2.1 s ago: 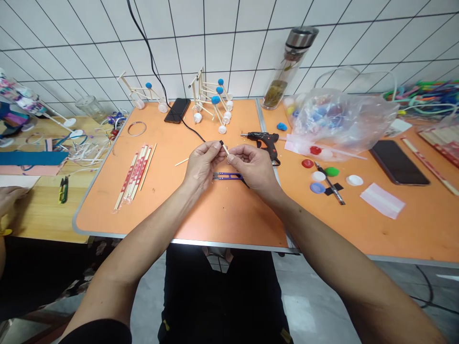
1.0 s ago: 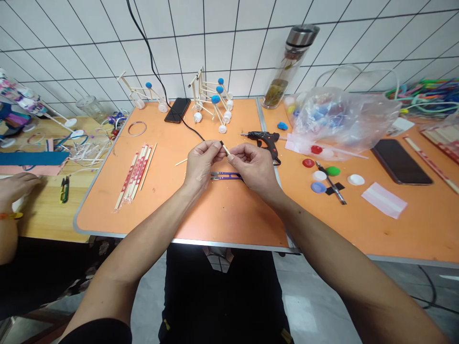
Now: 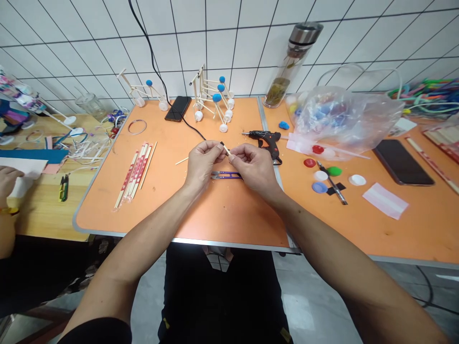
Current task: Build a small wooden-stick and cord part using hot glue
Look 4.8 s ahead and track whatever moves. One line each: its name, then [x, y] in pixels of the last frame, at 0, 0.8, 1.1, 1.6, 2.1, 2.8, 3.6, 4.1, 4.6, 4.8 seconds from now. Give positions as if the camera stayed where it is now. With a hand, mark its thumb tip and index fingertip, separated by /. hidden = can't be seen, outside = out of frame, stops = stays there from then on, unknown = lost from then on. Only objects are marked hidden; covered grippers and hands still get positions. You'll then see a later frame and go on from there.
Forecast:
short wooden stick with black-wrapped tip: [227, 149] [227, 149] [228, 148] [234, 143] [258, 127] [260, 130] [252, 144] [257, 138] [255, 140] [253, 142]
red-handled needle-nose pliers: hidden hidden hidden [232, 154] [232, 154] [232, 154] [233, 153] [233, 156] [219, 154] [220, 152]
left hand: [224, 144]/[221, 149] [227, 143]/[223, 148] [228, 144]/[223, 145] [217, 141]/[216, 137] [207, 140]/[205, 136] [211, 143]/[213, 141] [236, 167]/[244, 165] [234, 170]/[244, 171] [214, 154]/[209, 156] [208, 157]/[204, 151]
right hand: [229, 158]/[228, 159] [226, 155]/[228, 157] [230, 154]/[230, 155] [236, 151]/[236, 152] [259, 136]/[258, 137] [263, 138]/[264, 138] [257, 154]/[256, 152] [262, 147]/[262, 146] [259, 149]/[259, 148] [257, 151]/[257, 149]

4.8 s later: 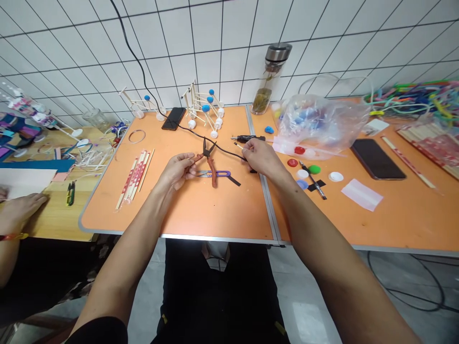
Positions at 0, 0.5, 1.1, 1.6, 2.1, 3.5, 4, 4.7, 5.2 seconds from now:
short wooden stick with black-wrapped tip: [240, 146] [241, 142] [231, 141] [223, 150] [222, 151] [221, 150] [222, 152] [222, 152] [226, 145]
left hand: [199, 160]/[196, 156] [196, 167]/[197, 166] [201, 159]/[203, 156] stops
right hand: [244, 154]/[244, 152] [246, 149]/[245, 150] [234, 147]/[236, 149] [227, 154]/[229, 157] [227, 155]/[228, 158] [226, 152]/[228, 156] [226, 153]/[227, 158] [228, 154]/[228, 159] [233, 148]/[232, 154]

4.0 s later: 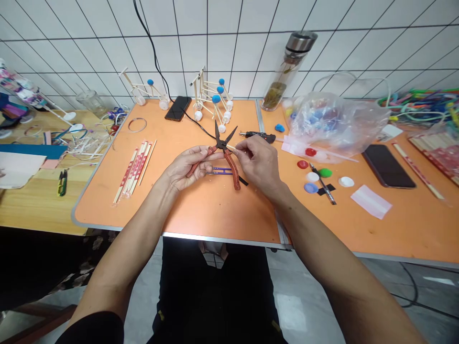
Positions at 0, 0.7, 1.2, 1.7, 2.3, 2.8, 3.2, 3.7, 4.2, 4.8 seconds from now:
short wooden stick with black-wrapped tip: [232, 148] [232, 148] [237, 141] [242, 136] [237, 139] [235, 140] [236, 140] [232, 144] [227, 147] [225, 152]
red-handled needle-nose pliers: [222, 146] [222, 147] [220, 147] [192, 140] [195, 142] [200, 145] [203, 140] [202, 138] [199, 139] [199, 139]
left hand: [210, 152]/[214, 151] [208, 152]/[214, 151] [206, 152]/[212, 150] [183, 145]/[189, 142] [193, 144]/[191, 141] [201, 152]/[202, 148] [204, 142]/[203, 139] [198, 152]/[200, 141] [219, 146]/[217, 141] [231, 146]/[221, 153]
right hand: [236, 150]/[237, 155] [238, 151]/[239, 156] [245, 145]/[243, 151] [244, 140]/[244, 141] [242, 144]/[243, 149] [241, 147]/[241, 150] [242, 145]/[243, 150] [238, 147]/[237, 152] [232, 150]/[232, 155] [230, 153]/[230, 159]

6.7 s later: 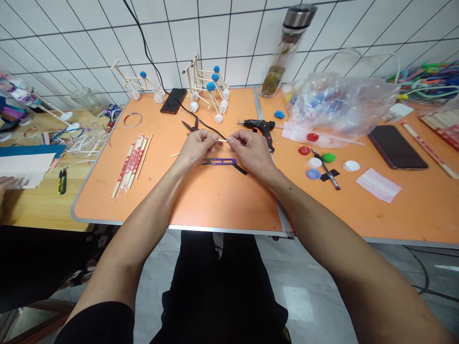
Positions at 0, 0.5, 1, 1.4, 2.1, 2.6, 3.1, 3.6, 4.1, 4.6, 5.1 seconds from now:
short wooden stick with black-wrapped tip: [222, 140] [224, 142] [222, 145] [219, 143] [222, 142] [218, 141] [211, 157] [212, 160] [213, 159] [212, 156] [211, 151]
short black strip: [241, 169] [241, 169] [237, 167] [244, 154] [231, 152] [225, 147] [229, 140] [220, 150] [220, 150] [224, 154] [224, 155]
left hand: [224, 135]/[214, 145] [231, 146]/[229, 146] [222, 149]/[222, 148] [219, 147]/[220, 145] [231, 145]/[226, 149] [227, 143]/[220, 147] [217, 138]/[219, 141] [214, 119]/[219, 137] [206, 113]/[219, 132] [198, 110]/[213, 124] [183, 116]/[199, 121]
right hand: [228, 140]/[228, 147] [227, 142]/[226, 146] [243, 171]/[242, 169] [246, 162]/[245, 155] [230, 158]/[235, 146] [219, 154]/[230, 152] [226, 146]/[234, 147] [220, 155]/[227, 155] [217, 155]/[225, 153] [222, 158]/[218, 158] [212, 162]/[215, 161]

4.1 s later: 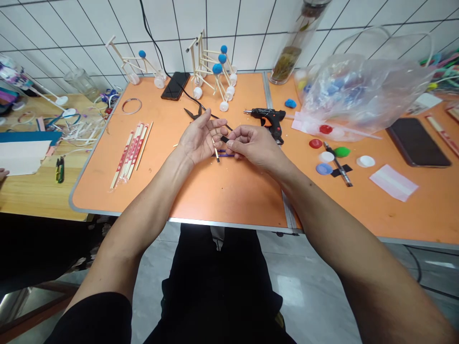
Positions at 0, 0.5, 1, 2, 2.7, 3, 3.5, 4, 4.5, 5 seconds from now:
short wooden stick with black-wrapped tip: [216, 150] [215, 147] [215, 141] [231, 129] [234, 125] [226, 115] [232, 123] [231, 124] [230, 125] [221, 113]
short black strip: [224, 140] [228, 145] [230, 146] [246, 129] [253, 126] [251, 127] [244, 132] [245, 132] [243, 131] [232, 122]
left hand: [211, 98]/[224, 120] [201, 95]/[218, 111] [184, 101]/[202, 107] unknown
right hand: [221, 146]/[230, 143] [226, 149]/[222, 149] [215, 153]/[218, 152] [223, 135]/[233, 129] [229, 122]/[236, 125] [228, 123]/[234, 128] [223, 127]/[232, 137] [224, 128]/[231, 139] [225, 127]/[231, 138] [223, 131]/[227, 133]

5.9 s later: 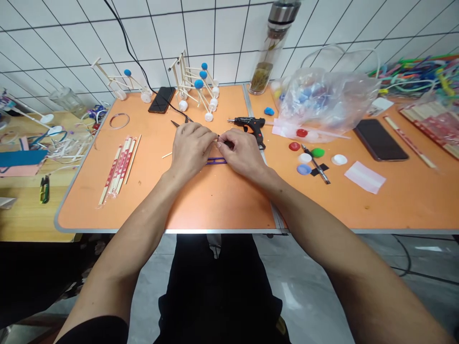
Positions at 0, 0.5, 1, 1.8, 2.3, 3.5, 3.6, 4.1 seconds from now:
short wooden stick with black-wrapped tip: [216, 140] [206, 134] [207, 137] [204, 138] [206, 138] [214, 140] stops
left hand: [216, 142]/[218, 144] [206, 137]/[207, 139] [206, 141]/[208, 139] [211, 140]/[208, 145] [210, 136]/[209, 144] [216, 141]/[212, 144] stops
right hand: [218, 144]/[220, 149] [221, 138]/[217, 137] [214, 146]/[218, 138] [212, 148]/[214, 144] [216, 145]/[218, 144] stops

